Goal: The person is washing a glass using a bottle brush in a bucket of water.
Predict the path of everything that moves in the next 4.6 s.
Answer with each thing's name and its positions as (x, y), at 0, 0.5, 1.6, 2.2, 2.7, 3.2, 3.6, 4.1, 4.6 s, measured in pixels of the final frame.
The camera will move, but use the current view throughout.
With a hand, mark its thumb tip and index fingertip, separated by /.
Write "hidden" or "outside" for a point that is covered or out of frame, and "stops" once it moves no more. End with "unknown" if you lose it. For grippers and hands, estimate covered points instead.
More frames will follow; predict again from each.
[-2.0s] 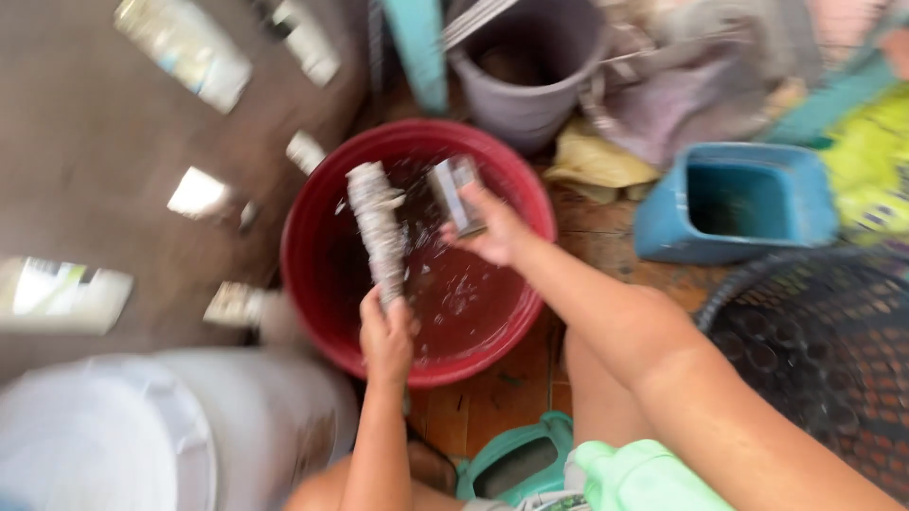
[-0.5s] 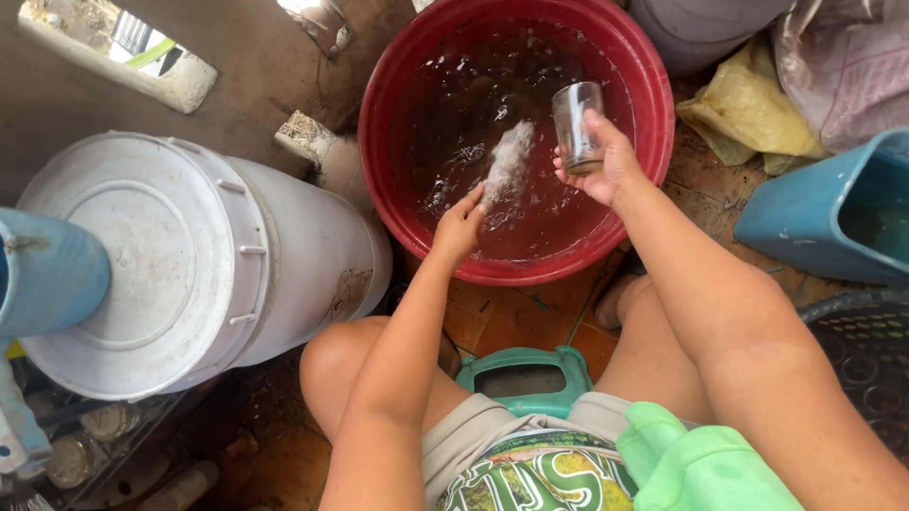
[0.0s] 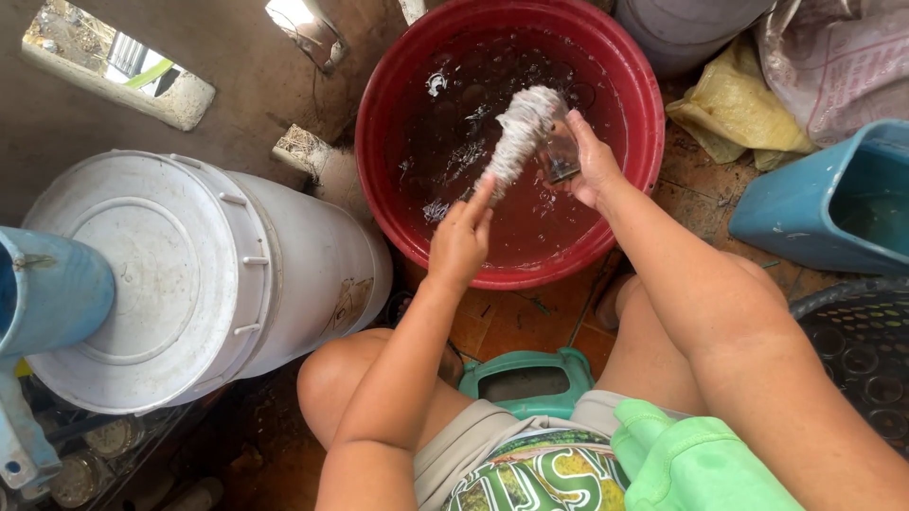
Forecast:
white cloth-wrapped bottle brush: (514, 142) (493, 126) (519, 166) (509, 175) (535, 152) (556, 169) (459, 215) (547, 171) (494, 139)
clear drinking glass: (560, 146) (572, 120) (605, 123) (590, 127) (593, 133) (594, 127) (576, 109) (577, 120) (544, 157)
left hand: (491, 219)/(496, 185) (475, 199)/(468, 160) (486, 225)/(492, 198) (491, 219)/(486, 195) (507, 217)/(510, 182) (518, 223)/(523, 190) (460, 250)/(452, 225) (506, 228)/(510, 189) (484, 209)/(482, 174)
right hand: (579, 109)/(559, 131) (593, 100)/(557, 123) (623, 97)/(581, 119) (622, 95)/(587, 127) (610, 98)/(584, 125) (614, 100)/(580, 125) (600, 87)/(576, 98) (606, 90)/(579, 102) (561, 118)/(532, 140)

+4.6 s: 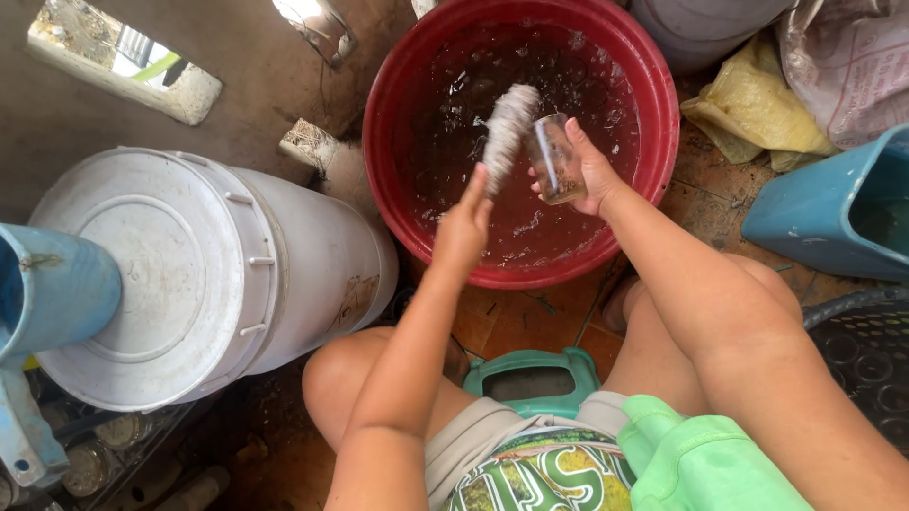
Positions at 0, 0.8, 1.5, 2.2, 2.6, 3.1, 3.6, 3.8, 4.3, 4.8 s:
white cloth-wrapped bottle brush: (504, 138) (551, 152) (505, 140) (505, 134) (453, 137) (406, 156) (425, 147) (441, 135) (465, 145) (494, 201)
clear drinking glass: (555, 158) (603, 132) (594, 101) (570, 111) (565, 105) (586, 176) (516, 215) (505, 197) (576, 145) (567, 152)
left hand: (492, 209)/(491, 174) (518, 221)/(518, 183) (484, 208)/(479, 168) (478, 197)/(472, 161) (449, 196)/(430, 162) (410, 211)/(388, 180) (424, 202)/(403, 173) (439, 193)/(420, 163) (455, 208)/(439, 172) (477, 263)/(465, 229)
right hand: (574, 117)/(543, 139) (611, 103)/(584, 128) (612, 84)/(588, 97) (588, 119)/(561, 101) (591, 107)/(579, 109) (591, 155)/(620, 153) (535, 194)/(534, 213) (526, 176)/(516, 201) (615, 116)/(574, 147) (595, 128)/(569, 140)

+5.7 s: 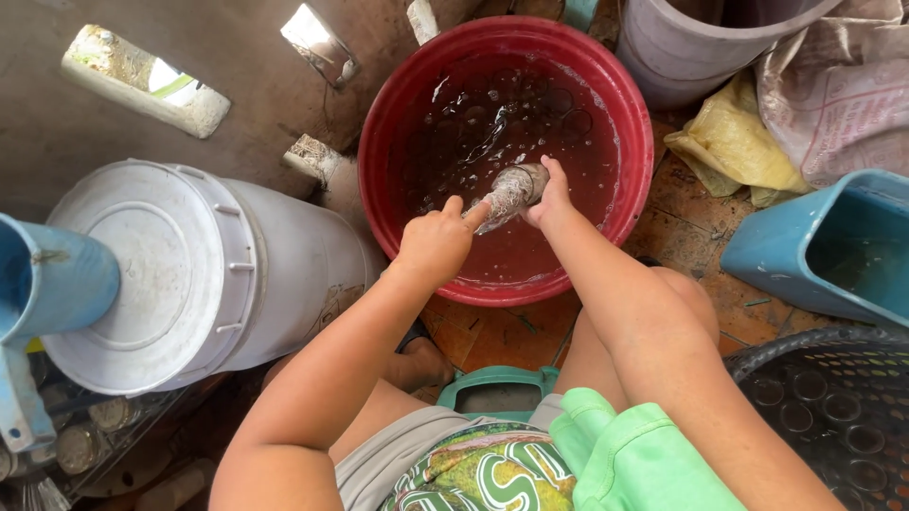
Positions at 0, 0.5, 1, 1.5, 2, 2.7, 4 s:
white cloth-wrapped bottle brush: (501, 200) (519, 202) (519, 206) (514, 201) (517, 197) stops
clear drinking glass: (523, 186) (542, 167) (540, 163) (542, 173) (537, 165) (544, 148) (550, 160)
left hand: (453, 237)/(479, 210) (476, 267)/(485, 242) (490, 259)/(495, 235) (495, 257)/(497, 223) (495, 253)/(496, 218) (496, 238)/(501, 208) (487, 245)/(496, 218)
right hand: (540, 156)/(528, 171) (552, 138)/(540, 150) (561, 131)/(532, 141) (552, 150)/(549, 154) (551, 136)/(555, 142) (566, 117)/(548, 122) (547, 130)/(561, 143)

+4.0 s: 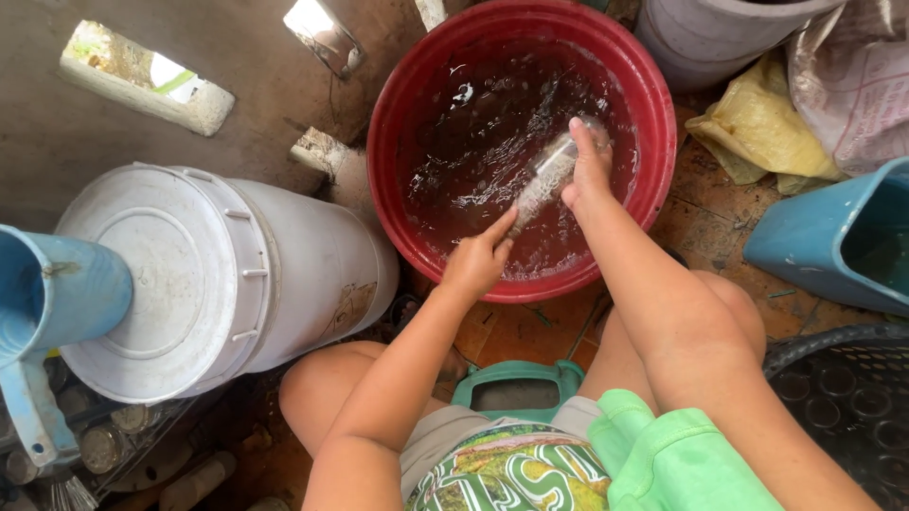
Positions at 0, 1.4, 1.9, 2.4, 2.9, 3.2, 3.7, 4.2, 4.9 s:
white cloth-wrapped bottle brush: (540, 189) (546, 210) (533, 202) (508, 235) (521, 188) (532, 194) (548, 186) (529, 198) (433, 170)
clear drinking glass: (572, 153) (566, 168) (569, 167) (593, 149) (599, 148) (604, 150) (574, 136) (566, 135) (599, 202)
left hand: (507, 244)/(516, 215) (519, 251)/(522, 222) (490, 248)/(499, 221) (484, 263)/(485, 249) (469, 251)/(482, 219) (472, 255)/(492, 223) (500, 244)/(515, 220) (475, 255)/(490, 226) (407, 225)/(416, 196)
right hand: (570, 122)/(584, 134) (560, 136)/(573, 134) (561, 148)/(581, 144) (613, 122)/(609, 134) (608, 119)/(615, 136) (615, 120)/(625, 137) (599, 110)/(575, 118) (600, 109)/(582, 112) (596, 186)/(637, 200)

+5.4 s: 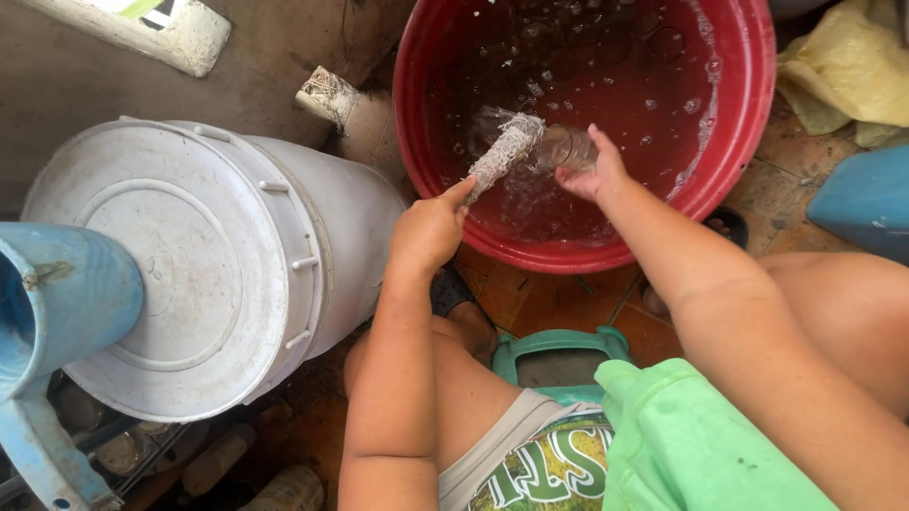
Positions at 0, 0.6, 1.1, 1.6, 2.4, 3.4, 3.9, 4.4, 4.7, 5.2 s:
white cloth-wrapped bottle brush: (500, 153) (601, 174) (645, 140) (666, 140) (683, 157) (673, 142) (668, 145) (653, 138) (669, 143) (673, 138)
clear drinking glass: (562, 149) (625, 141) (669, 106) (717, 82) (746, 81) (689, 90) (688, 96) (666, 105) (695, 85) (702, 79)
left hand: (463, 214)/(473, 183) (545, 231)/(569, 194) (589, 213)/(605, 176) (587, 214)/(617, 172) (611, 223)/(619, 184) (615, 190)/(625, 157) (622, 196)/(630, 165) (606, 192)/(617, 160) (619, 191)/(626, 161) (612, 199)/(620, 164)
right hand: (592, 126)/(584, 151) (656, 102)/(629, 123) (702, 71)/(669, 85) (782, 40)/(719, 54) (829, 38)/(754, 49) (705, 63)/(687, 64) (715, 62)/(693, 68) (694, 64)/(699, 75) (739, 50)/(694, 61) (724, 42)/(722, 45)

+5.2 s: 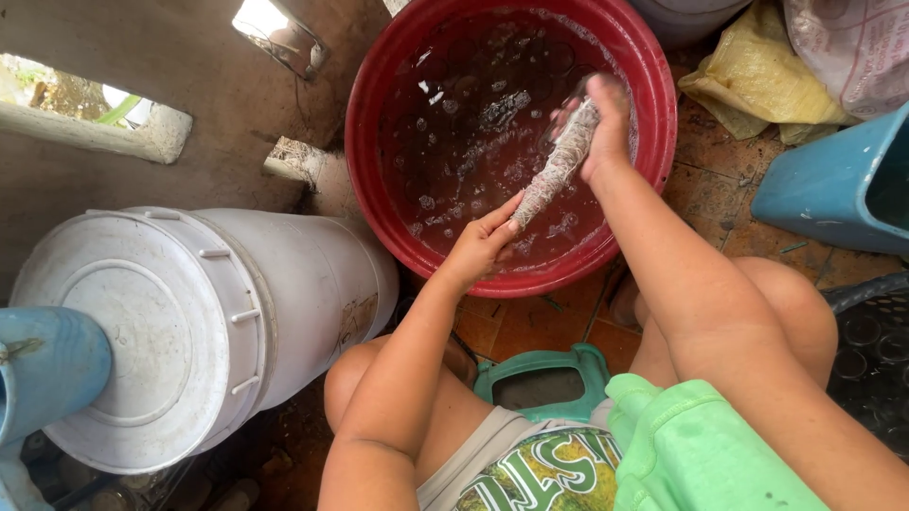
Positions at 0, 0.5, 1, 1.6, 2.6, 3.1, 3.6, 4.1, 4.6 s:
white cloth-wrapped bottle brush: (558, 168) (524, 153) (469, 133) (468, 150) (494, 160) (534, 188) (542, 189) (549, 192) (509, 158)
clear drinking glass: (582, 114) (590, 97) (531, 124) (542, 136) (596, 138) (572, 153) (565, 152) (575, 153) (549, 183)
left hand: (514, 227)/(521, 195) (493, 235)/(490, 190) (459, 208)/(450, 172) (460, 234)/(449, 191) (472, 231)/(474, 219) (505, 263)/(503, 221) (508, 268)/(508, 227) (513, 265)/(511, 223) (507, 246)/(502, 205)
right hand: (588, 83)/(595, 84) (569, 86)/(612, 67) (535, 115)/(551, 85) (556, 133)/(556, 133) (634, 119)/(602, 122) (596, 132)/(573, 140) (585, 134)/(557, 149) (600, 129)/(570, 134) (564, 146)/(552, 156)

